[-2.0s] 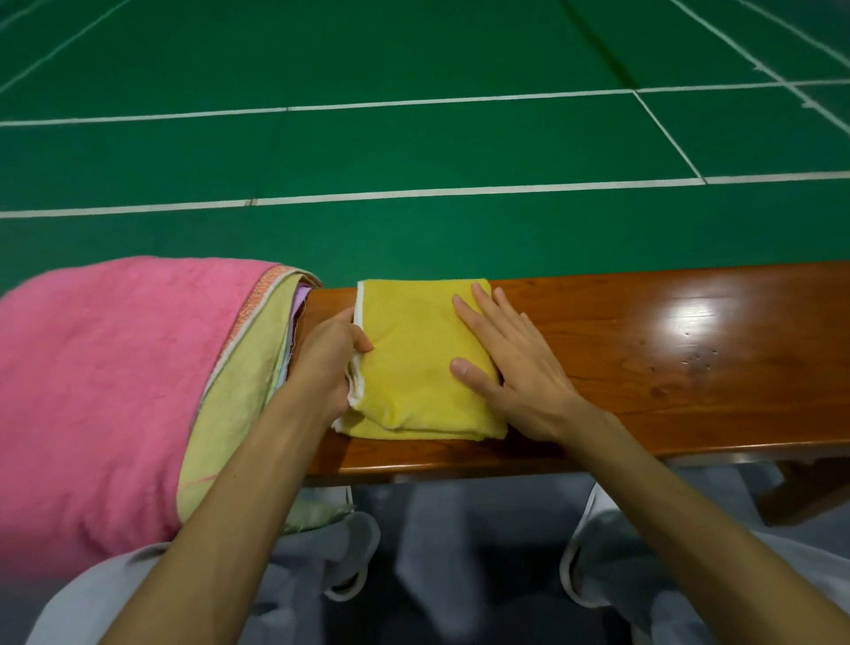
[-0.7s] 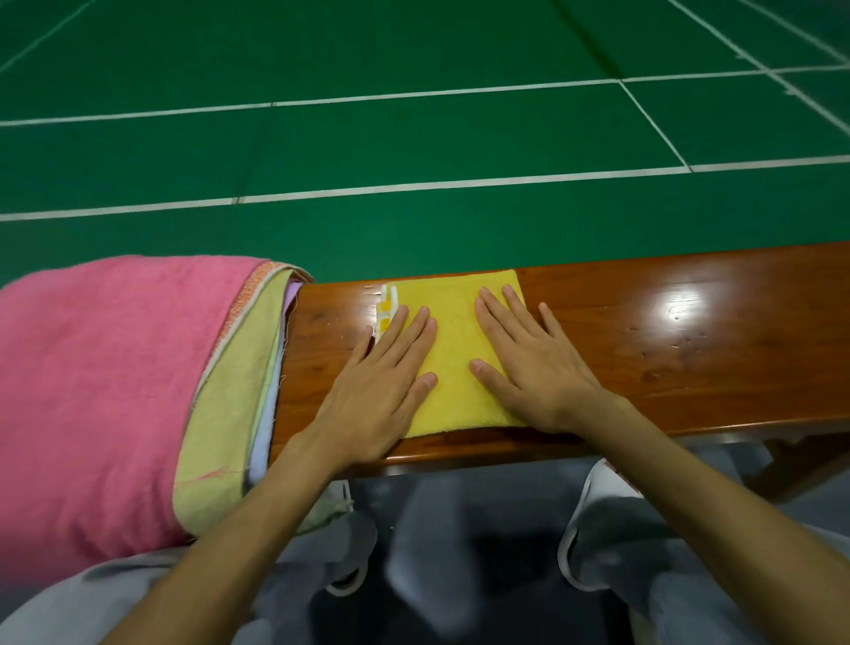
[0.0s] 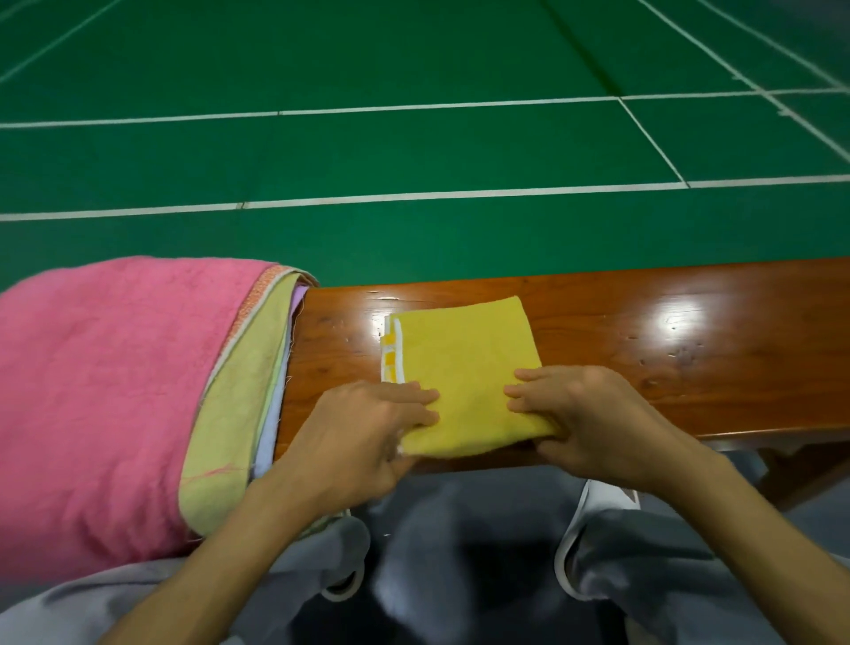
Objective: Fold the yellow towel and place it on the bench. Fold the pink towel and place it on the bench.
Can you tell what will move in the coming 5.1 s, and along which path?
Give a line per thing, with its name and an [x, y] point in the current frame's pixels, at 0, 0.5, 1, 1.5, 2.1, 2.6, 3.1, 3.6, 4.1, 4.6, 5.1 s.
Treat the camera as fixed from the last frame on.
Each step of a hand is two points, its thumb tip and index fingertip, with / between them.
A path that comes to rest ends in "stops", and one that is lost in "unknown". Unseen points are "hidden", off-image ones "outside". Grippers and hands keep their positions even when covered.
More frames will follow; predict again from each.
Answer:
yellow towel: [465, 375] [468, 344] [473, 345] [493, 346] [473, 345] [489, 339] [648, 278] outside outside [842, 280] [842, 280]
left hand: [419, 456]/[436, 416] [418, 316]/[392, 360] [420, 304]/[396, 277] [478, 344]/[473, 313] [437, 324]/[408, 298] [453, 324]/[430, 338] [566, 253]/[583, 236] outside outside [721, 299]/[740, 262] [328, 330]/[338, 295]
right hand: [532, 447]/[507, 407] [509, 298]/[539, 343] [529, 285]/[541, 309] [518, 285]/[521, 304] [508, 323]/[502, 293] [527, 316]/[545, 329] [679, 282]/[674, 248] outside outside [797, 302]/[791, 265] [418, 336]/[418, 294]

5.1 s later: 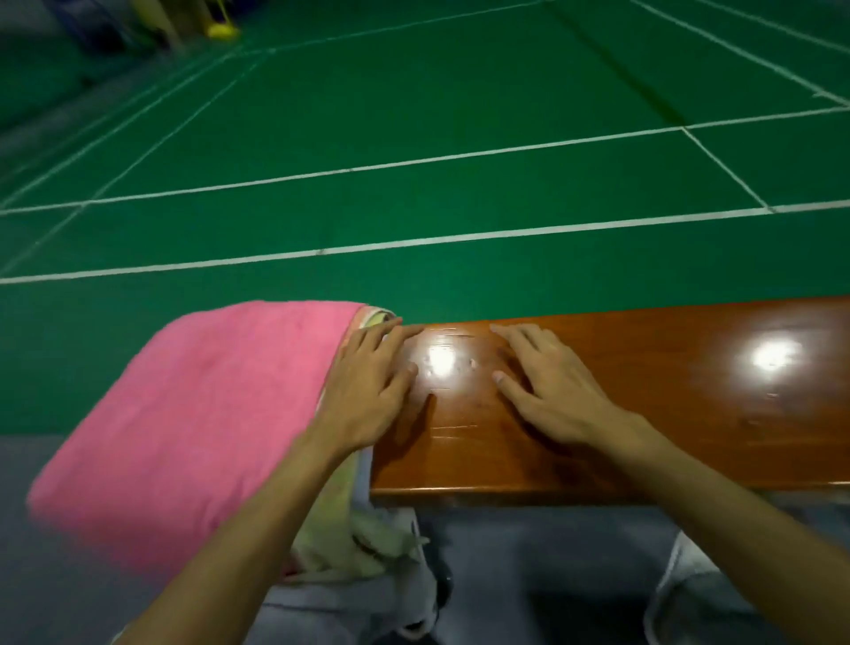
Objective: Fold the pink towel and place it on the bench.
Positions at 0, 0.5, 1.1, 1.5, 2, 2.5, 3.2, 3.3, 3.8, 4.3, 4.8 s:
pink towel: [199, 419] [208, 436] [212, 442] [422, 423] [545, 425] [559, 413] [559, 424] [559, 422] [552, 426] [572, 431] [566, 423]
left hand: [411, 365]/[417, 332] [125, 395]/[109, 395] [115, 359]/[118, 367] [374, 325]/[371, 340] [487, 353]/[471, 332] [493, 375]/[446, 326] [513, 391]/[481, 333] [514, 392]/[483, 334] [448, 400]/[424, 412] [456, 379]/[438, 346] [416, 356]/[432, 354]
right hand: [494, 371]/[491, 331] [313, 365]/[332, 373] [389, 326]/[376, 333] [579, 313]/[576, 302] [668, 285]/[661, 297] [663, 337]/[686, 291] [614, 387]/[612, 336] [616, 386]/[613, 336] [654, 387]/[683, 409] [701, 346]/[684, 336] [711, 381]/[687, 359]

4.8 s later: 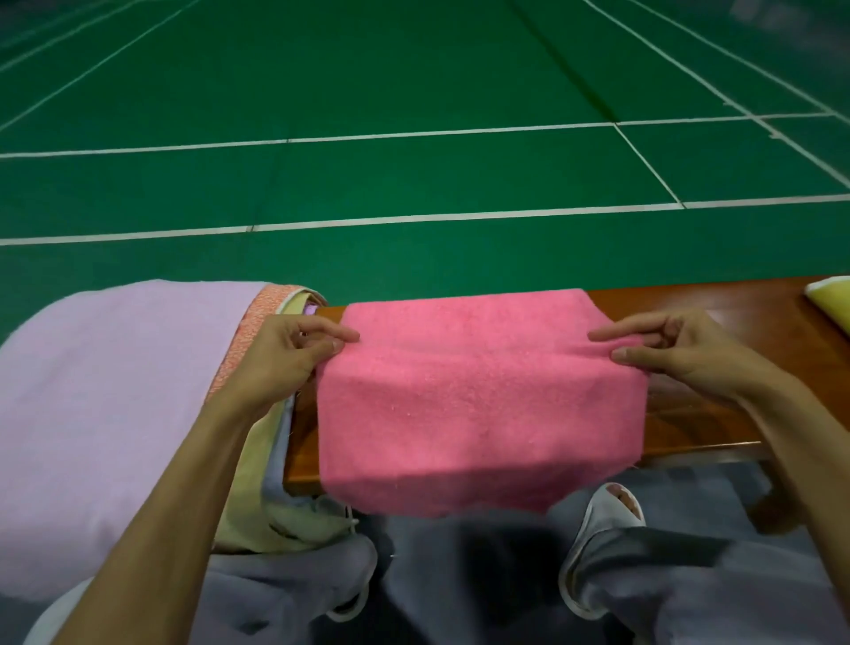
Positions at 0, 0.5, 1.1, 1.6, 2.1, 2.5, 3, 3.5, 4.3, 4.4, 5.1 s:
pink towel: [481, 402] [485, 397] [484, 395] [478, 396] [487, 286] [476, 284] [476, 401] [471, 396] [470, 394] [470, 394] [482, 388]
left hand: [341, 338]/[358, 336] [349, 378]/[351, 335] [354, 341]/[339, 341] [345, 348]/[341, 350] [329, 214]/[326, 205] [328, 330]/[328, 332] [346, 493]/[348, 497] [442, 375]/[421, 327] [367, 374]/[340, 387] [363, 372]/[344, 386] [354, 354]/[362, 327]
right hand: [613, 359]/[594, 340] [639, 358]/[613, 312] [617, 313]/[606, 312] [606, 336]/[614, 336] [634, 180]/[645, 179] [657, 290]/[658, 291] [652, 471]/[643, 474] [502, 364]/[501, 322] [564, 362]/[589, 375] [573, 357]/[592, 369] [605, 331]/[585, 314]

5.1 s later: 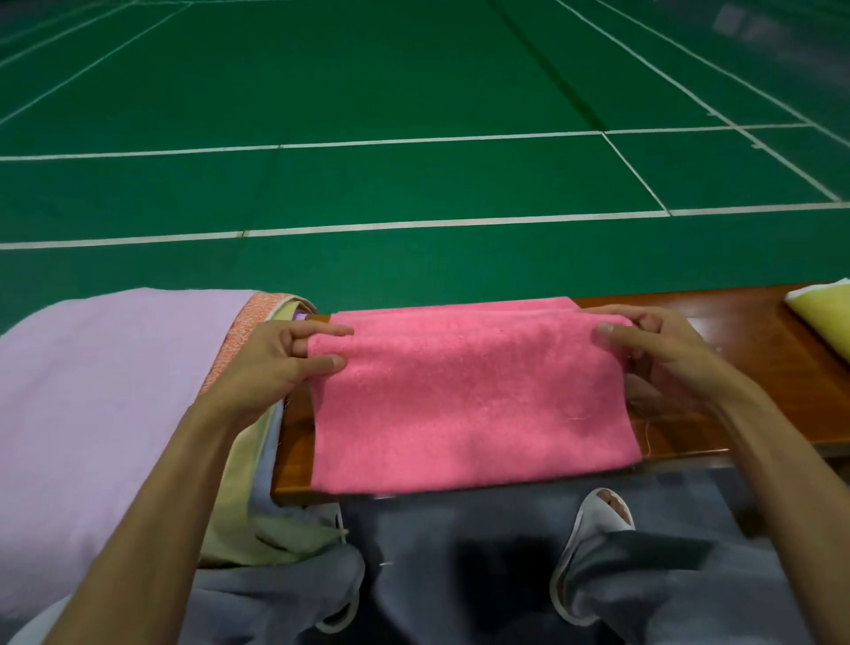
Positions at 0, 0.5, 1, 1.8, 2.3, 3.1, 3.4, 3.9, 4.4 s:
pink towel: [471, 396] [471, 392] [483, 328] [482, 378] [479, 381] [488, 381] [513, 381] [494, 389] [457, 388]
left hand: [344, 363]/[352, 335] [338, 358]/[328, 334] [316, 315]/[311, 305] [344, 450]/[362, 439] [453, 362]/[435, 314] [479, 375]/[448, 327] [500, 381]/[469, 333] [428, 283]/[451, 296] [422, 359]/[423, 312]
right hand: [593, 339]/[573, 323] [610, 364]/[598, 342] [634, 296]/[647, 283] [642, 413]/[637, 405] [514, 357]/[520, 307] [583, 341]/[621, 346] [606, 322]/[623, 335] [506, 324]/[500, 276] [488, 367]/[477, 294]

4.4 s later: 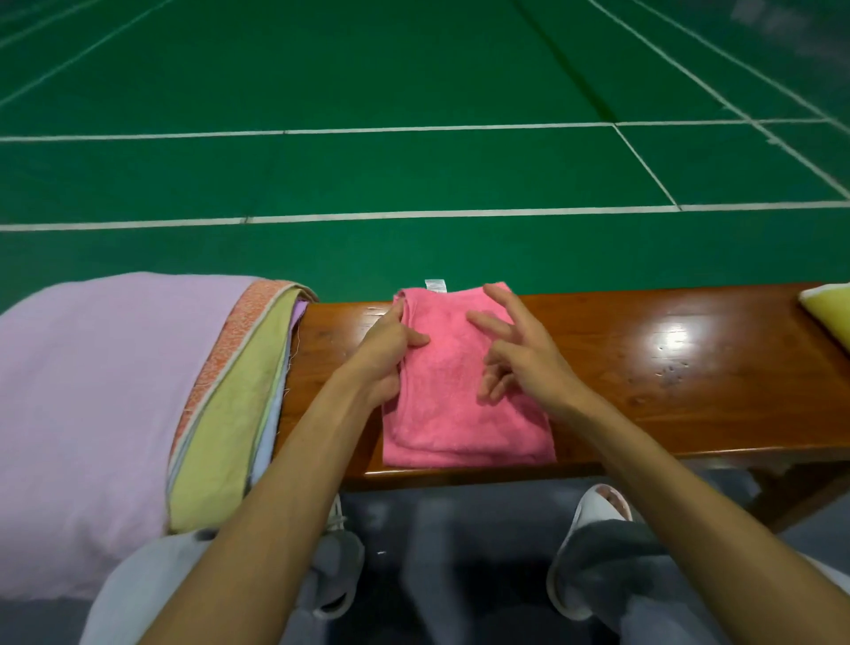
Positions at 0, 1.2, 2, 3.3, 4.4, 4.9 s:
pink towel: [460, 382] [454, 381] [457, 377] [461, 361] [498, 337] [734, 318]
left hand: [424, 351]/[426, 303] [424, 374]/[410, 323] [402, 397]/[411, 405] [430, 356]/[421, 317] [463, 317]/[446, 311] [702, 269]/[698, 264]
right hand: [492, 361]/[482, 286] [485, 375]/[486, 324] [529, 405]/[540, 413] [503, 361]/[501, 320] [544, 329]/[561, 327] [808, 334]/[821, 328]

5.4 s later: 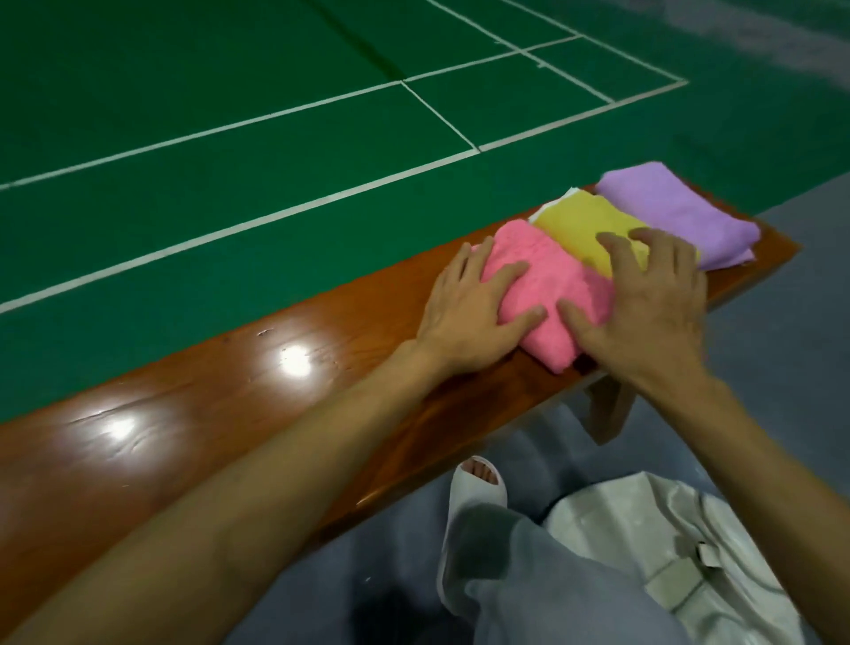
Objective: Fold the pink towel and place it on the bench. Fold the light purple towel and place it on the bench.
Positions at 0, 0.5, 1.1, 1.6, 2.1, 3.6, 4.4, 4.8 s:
light purple towel: outside outside outside outside outside [159, 518] stops
left hand: [538, 313]/[522, 265] [497, 319]/[482, 262] outside outside outside [54, 521]/[32, 450] [21, 532]/[13, 464] outside
right hand: [565, 300]/[607, 247] [552, 296]/[582, 236] [79, 466]/[108, 375] outside outside [207, 387]/[257, 340] [220, 419]/[261, 346] [281, 394]/[304, 410]

